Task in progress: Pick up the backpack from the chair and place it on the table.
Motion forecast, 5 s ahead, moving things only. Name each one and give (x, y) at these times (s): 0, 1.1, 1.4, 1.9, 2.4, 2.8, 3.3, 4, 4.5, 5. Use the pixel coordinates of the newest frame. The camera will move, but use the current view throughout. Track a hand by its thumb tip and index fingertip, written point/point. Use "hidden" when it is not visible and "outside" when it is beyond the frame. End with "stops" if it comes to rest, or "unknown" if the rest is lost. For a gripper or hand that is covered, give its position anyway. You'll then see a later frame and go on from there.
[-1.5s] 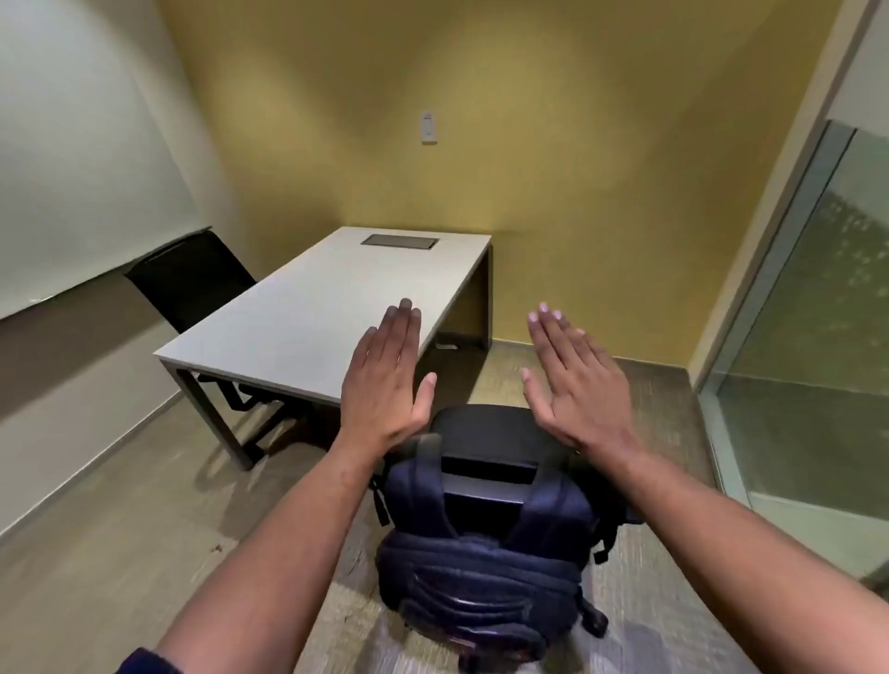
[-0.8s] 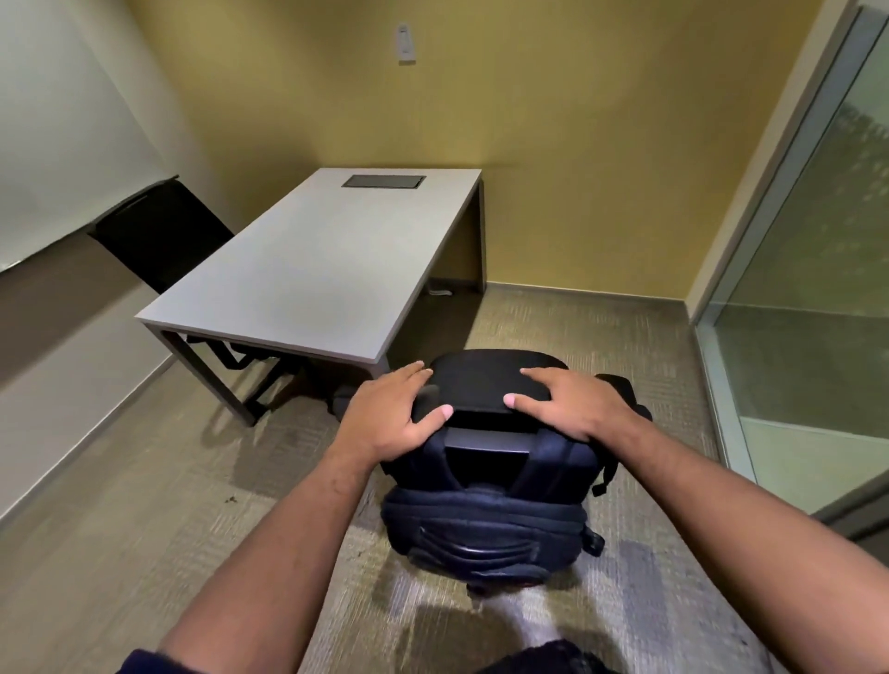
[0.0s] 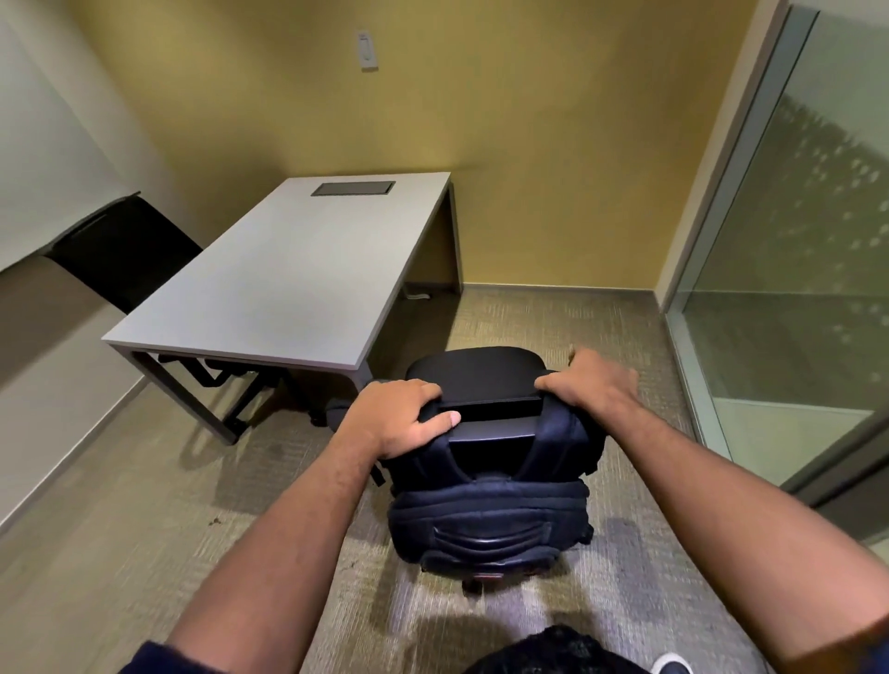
dark backpack: (489, 507) (506, 516) (500, 516) (477, 523) (519, 594) (644, 647) (806, 568) (863, 385) (773, 314) (716, 246)
left hand: (457, 414)/(436, 407) (407, 458)/(398, 397) (390, 451)/(372, 397) (346, 443)/(333, 405) (463, 504)/(472, 456) (603, 562)/(620, 489) (801, 462)/(813, 427) (779, 297)/(785, 271) (740, 273)/(717, 237) (722, 233)/(703, 203)
right hand: (533, 379)/(566, 376) (609, 350)/(647, 344) (604, 349)/(639, 352) (590, 357)/(626, 379) (609, 385)/(626, 393) (696, 414)/(735, 424) (808, 372)/(862, 384) (815, 293)/(835, 275) (785, 235)/(786, 228) (751, 192)/(753, 187)

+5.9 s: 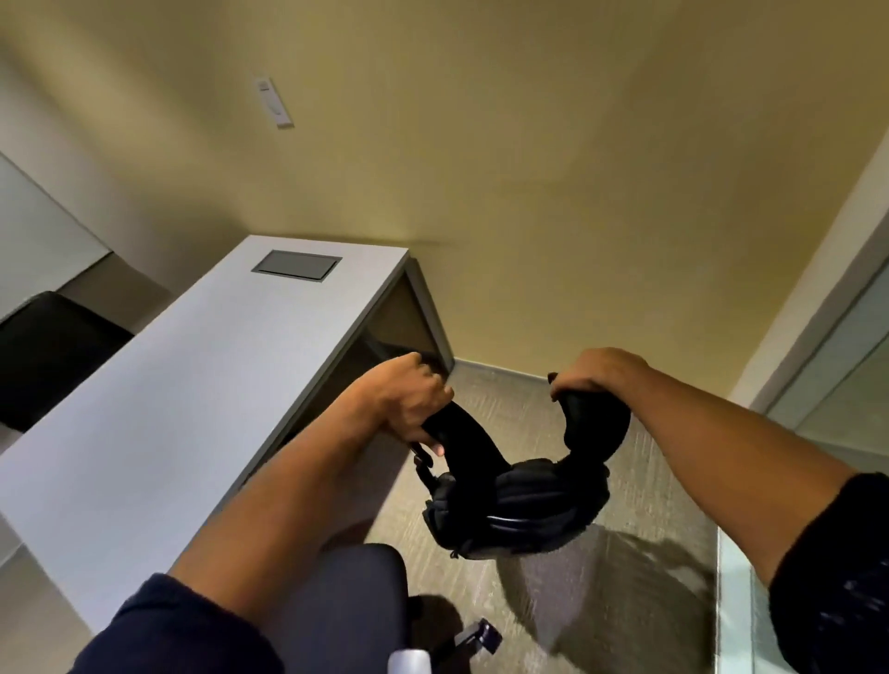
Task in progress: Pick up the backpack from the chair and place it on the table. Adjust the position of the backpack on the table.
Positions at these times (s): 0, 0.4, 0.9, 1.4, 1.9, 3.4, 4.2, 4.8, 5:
dark backpack: (517, 503) (464, 389) (402, 304) (346, 228) (289, 221) (300, 237) (326, 220) (336, 205) (341, 205)
left hand: (446, 451)/(441, 389) (391, 301)/(379, 268) (309, 202)/(294, 211) (216, 110)/(223, 124) (183, 122)/(187, 139) (269, 158)/(254, 170) (258, 132)/(259, 144) (300, 116)/(300, 134) (314, 123)/(304, 134)
right hand: (549, 400)/(579, 392) (473, 277)/(494, 234) (375, 190)/(381, 171) (300, 79)/(308, 59) (258, 105)/(267, 95) (264, 155)/(249, 150) (288, 146)/(292, 139) (342, 145)/(337, 138) (351, 152)/(334, 124)

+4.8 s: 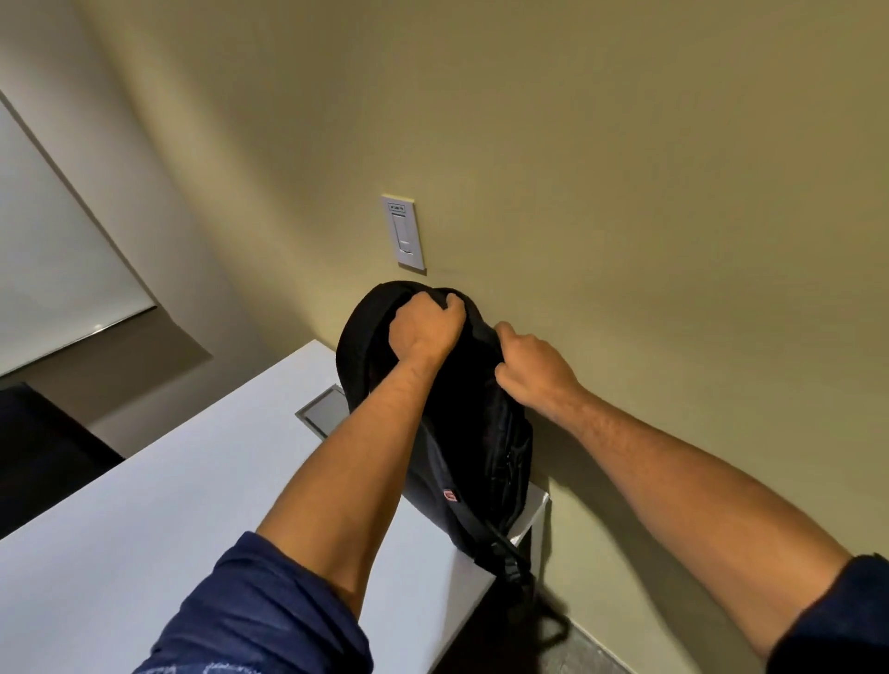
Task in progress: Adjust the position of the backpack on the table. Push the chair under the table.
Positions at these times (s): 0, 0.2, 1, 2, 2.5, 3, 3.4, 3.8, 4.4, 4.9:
dark backpack: (458, 424) (466, 423) (466, 430) (410, 577) stops
left hand: (451, 293)/(440, 318) (476, 313)/(446, 317) (462, 356)/(426, 315) outside/(114, 647) outside outside unknown
right hand: (514, 364)/(505, 341) (526, 373)/(509, 315) (500, 368)/(480, 329) (228, 660)/(226, 584) outside outside outside unknown

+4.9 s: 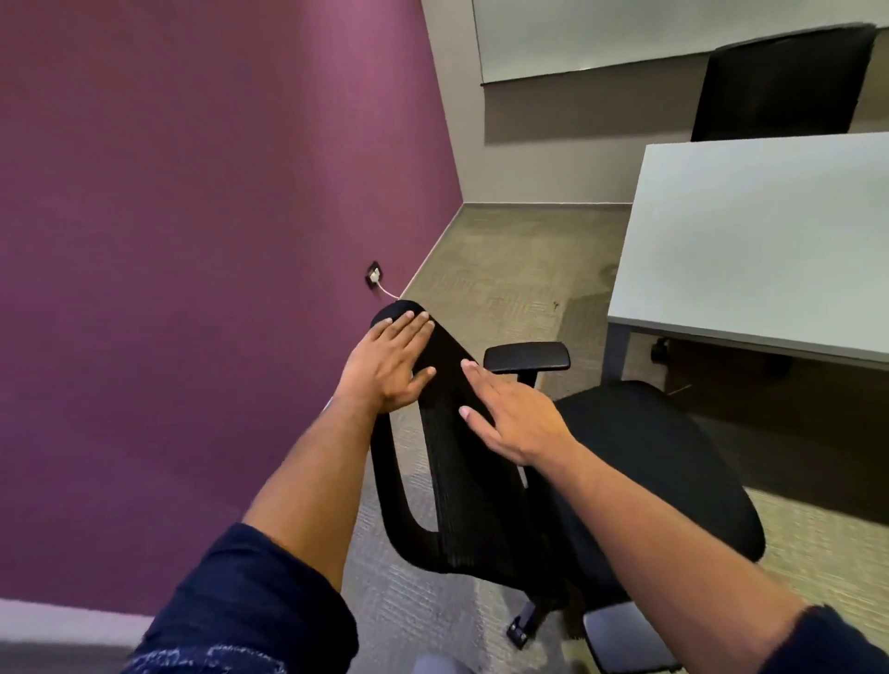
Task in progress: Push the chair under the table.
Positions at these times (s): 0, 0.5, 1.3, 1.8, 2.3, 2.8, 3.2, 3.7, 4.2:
black office chair: (569, 507) (503, 478) (436, 459) (442, 477) (490, 485) (532, 497) (590, 508) (761, 551) outside
left hand: (433, 364)/(428, 317) (426, 331)/(427, 310) (405, 360)/(414, 349) (414, 408)/(428, 387) (468, 497)/(496, 435) (531, 529)/(557, 473) (603, 566)/(621, 493) (783, 605)/(771, 509) outside
right hand: (464, 408)/(466, 360) (402, 401)/(442, 369) (372, 415)/(430, 353) (396, 458)/(445, 392) (472, 521)/(523, 457) (543, 508)/(579, 500) (651, 534)/(691, 544) (853, 564)/(888, 574) outside

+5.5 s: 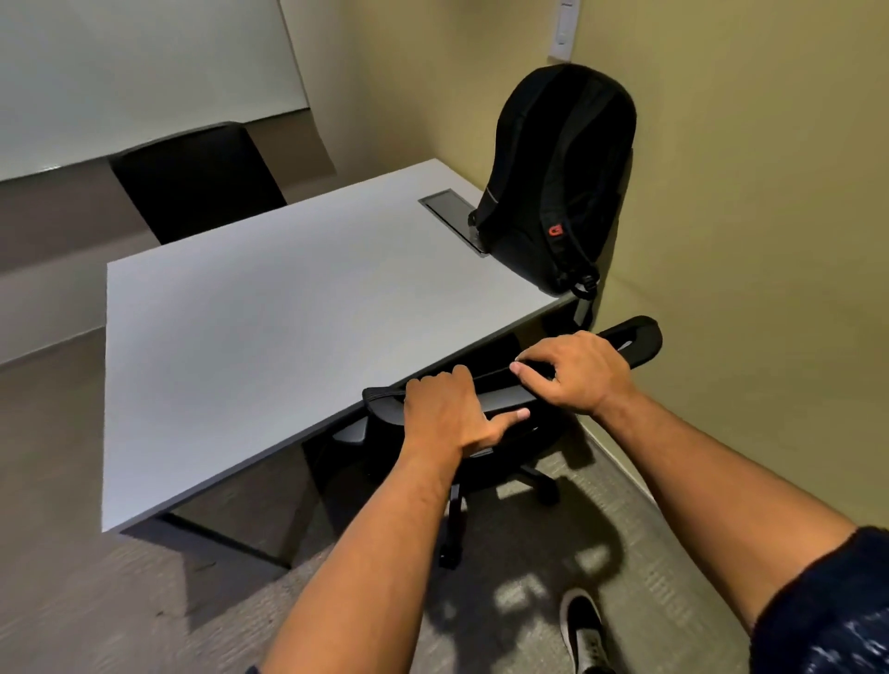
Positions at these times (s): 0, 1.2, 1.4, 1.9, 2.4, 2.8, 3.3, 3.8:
black office chair: (493, 431) (439, 391) (418, 392) (403, 396) (389, 414) (362, 421) (361, 423) (366, 429)
left hand: (528, 414)/(458, 390) (446, 373)/(378, 364) (423, 374)/(357, 366) (411, 379)/(344, 370) (385, 396)/(316, 392) (334, 377)/(281, 354) (328, 369)/(269, 355) (315, 378)/(261, 363)
right hand: (515, 362)/(519, 360) (425, 332)/(417, 306) (405, 334)/(400, 306) (394, 337)/(391, 310) (365, 356)/(361, 326) (333, 365)/(335, 325) (333, 362)/(329, 341) (340, 362)/(347, 346)

